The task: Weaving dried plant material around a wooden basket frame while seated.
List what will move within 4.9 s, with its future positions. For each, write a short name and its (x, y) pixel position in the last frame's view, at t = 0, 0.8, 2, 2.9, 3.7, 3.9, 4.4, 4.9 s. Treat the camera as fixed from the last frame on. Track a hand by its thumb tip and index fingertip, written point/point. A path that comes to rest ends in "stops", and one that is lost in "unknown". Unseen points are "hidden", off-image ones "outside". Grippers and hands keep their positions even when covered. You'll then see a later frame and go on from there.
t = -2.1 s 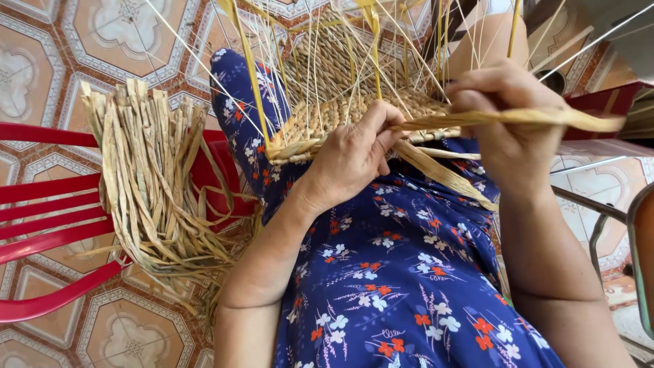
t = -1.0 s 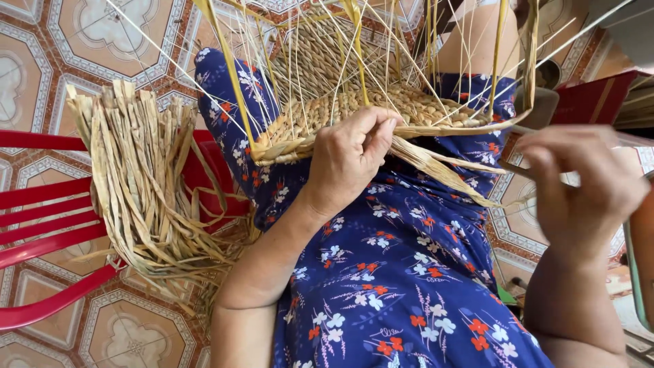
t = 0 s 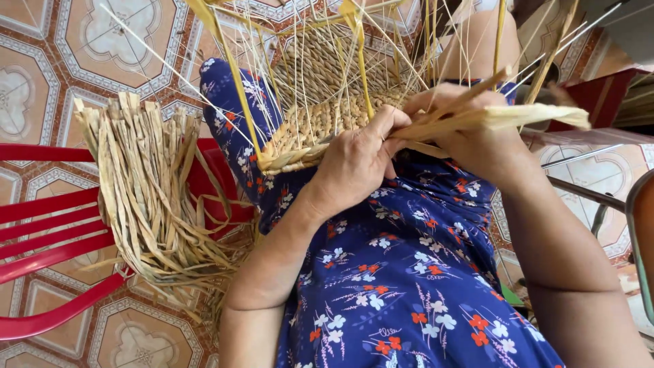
woven basket with yellow frame and thin spokes: (360, 92) (354, 94) (355, 96) (358, 100) (352, 102) stops
left hand: (403, 139)/(401, 125) (423, 129)/(420, 122) (427, 127)/(419, 120) (423, 128)/(418, 120) (413, 113)/(408, 110) (424, 122)/(422, 121) (428, 116)/(429, 119) (415, 132)/(388, 111)
right hand: (425, 124)/(415, 103) (450, 131)/(459, 97) (499, 131)/(493, 116) (468, 131)/(464, 126) (524, 109)/(508, 122) (511, 122)/(474, 124) (473, 142)/(481, 135) (457, 166)/(461, 157)

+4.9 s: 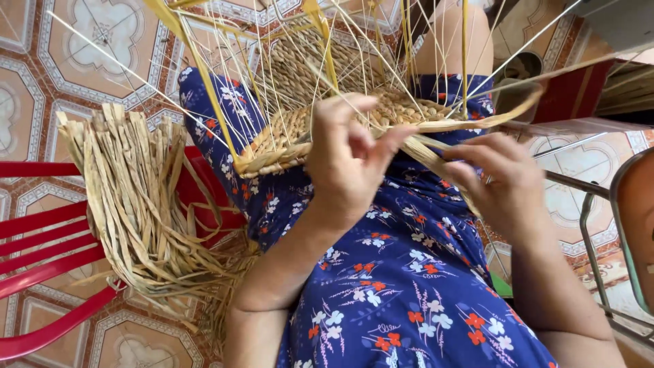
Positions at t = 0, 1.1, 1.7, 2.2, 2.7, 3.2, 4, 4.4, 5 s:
left hand: (405, 129)/(376, 107) (421, 120)/(421, 113) (430, 110)/(426, 106) (439, 103)/(429, 80) (427, 102)/(423, 83) (438, 107)/(426, 103) (434, 117)/(430, 107) (433, 98)/(429, 98) (456, 108)/(457, 106)
right hand: (453, 160)/(456, 150) (434, 111)/(427, 96) (538, 85)/(501, 73) (478, 127)/(480, 121) (445, 168)/(453, 154) (495, 102)/(493, 104) (453, 109)/(448, 94) (509, 108)/(493, 106) (467, 135)/(484, 112)

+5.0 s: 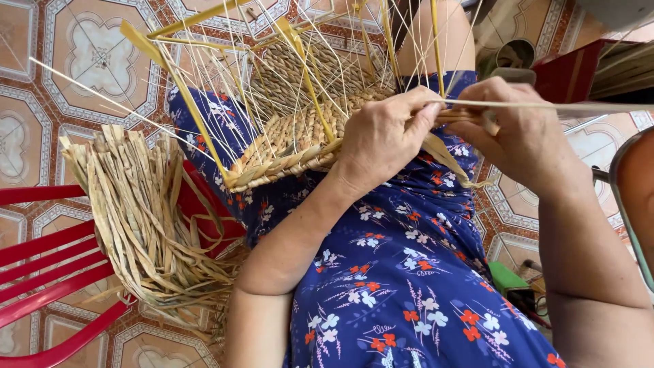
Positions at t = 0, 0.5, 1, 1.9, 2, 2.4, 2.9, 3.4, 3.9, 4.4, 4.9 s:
woven basket with yellow frame and thin spokes: (319, 110) (311, 108) (308, 112) (314, 110) (316, 111) (319, 104) (317, 110) (317, 109) (313, 108) (313, 101) (325, 97)
left hand: (437, 107)/(438, 104) (414, 116)/(403, 94) (440, 123)/(432, 104) (428, 100)/(423, 102) (421, 100)/(419, 96) (389, 118)/(380, 102) (426, 124)/(442, 107) (428, 109)/(438, 106) (422, 102)/(440, 99) (453, 91)/(450, 79) unknown
right hand: (451, 132)/(465, 108) (484, 121)/(480, 118) (478, 96)/(485, 83) (450, 59)/(443, 57) (453, 67)/(443, 66) (491, 70)/(481, 73) (515, 74)/(513, 69) (578, 87)/(531, 88) (455, 115)/(452, 117) (461, 93)/(461, 76) (478, 66)/(478, 45)

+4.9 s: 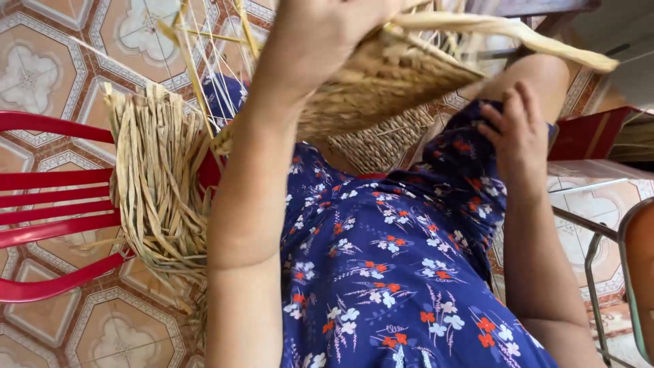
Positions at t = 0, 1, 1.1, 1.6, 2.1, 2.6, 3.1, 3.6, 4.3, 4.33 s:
woven basket with yellow frame and thin spokes: (368, 95) (387, 94) (388, 98) (382, 93) (385, 94) (384, 94) (385, 93) (376, 96) (367, 96) (367, 96)
right hand: (513, 100)/(515, 83) (510, 107)/(523, 98) (507, 112)/(518, 105) (381, 162)/(368, 155) (292, 128)/(292, 126) (273, 127)/(274, 119) (299, 136)/(305, 129) (314, 144)/(313, 137) (346, 164)/(337, 158) (342, 165)/(333, 158)

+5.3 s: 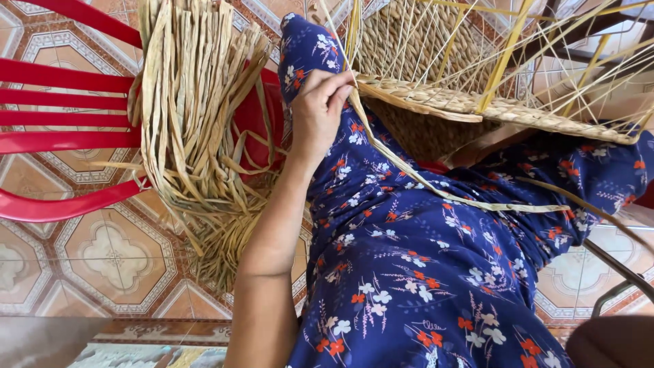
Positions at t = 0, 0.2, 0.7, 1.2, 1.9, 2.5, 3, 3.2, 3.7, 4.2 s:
dried water hyacinth strand: (396, 123) (456, 139) (394, 91) (399, 96) hidden hidden hidden hidden hidden hidden
left hand: (349, 83)/(349, 70) (362, 83)/(364, 71) (355, 90)/(348, 86) (358, 98)/(354, 94) (378, 97)/(378, 93) (376, 71)/(374, 75) (387, 94)/(391, 82) (380, 76)/(383, 82) (387, 78)/(388, 65) (380, 82)/(381, 75)

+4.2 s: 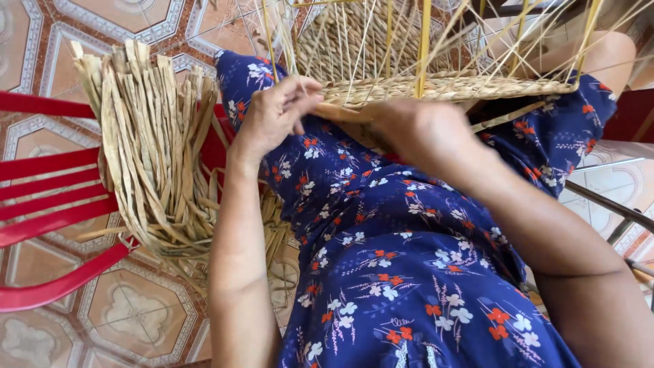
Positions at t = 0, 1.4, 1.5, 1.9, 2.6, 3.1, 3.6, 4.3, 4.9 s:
left hand: (314, 94)/(313, 87) (330, 94)/(331, 90) (324, 99)/(324, 84) (335, 98)/(335, 91) (333, 88)/(329, 85) (343, 100)/(339, 90) (326, 93)/(320, 89) (346, 90)/(343, 92) (347, 101)/(344, 93)
right hand: (374, 127)/(369, 112) (364, 89)/(370, 83) (360, 87)/(372, 81) (370, 98)/(379, 95) (387, 141)/(378, 136) (384, 103)/(383, 95) (345, 89)/(347, 81) (377, 92)/(377, 88) (406, 107)/(398, 104)

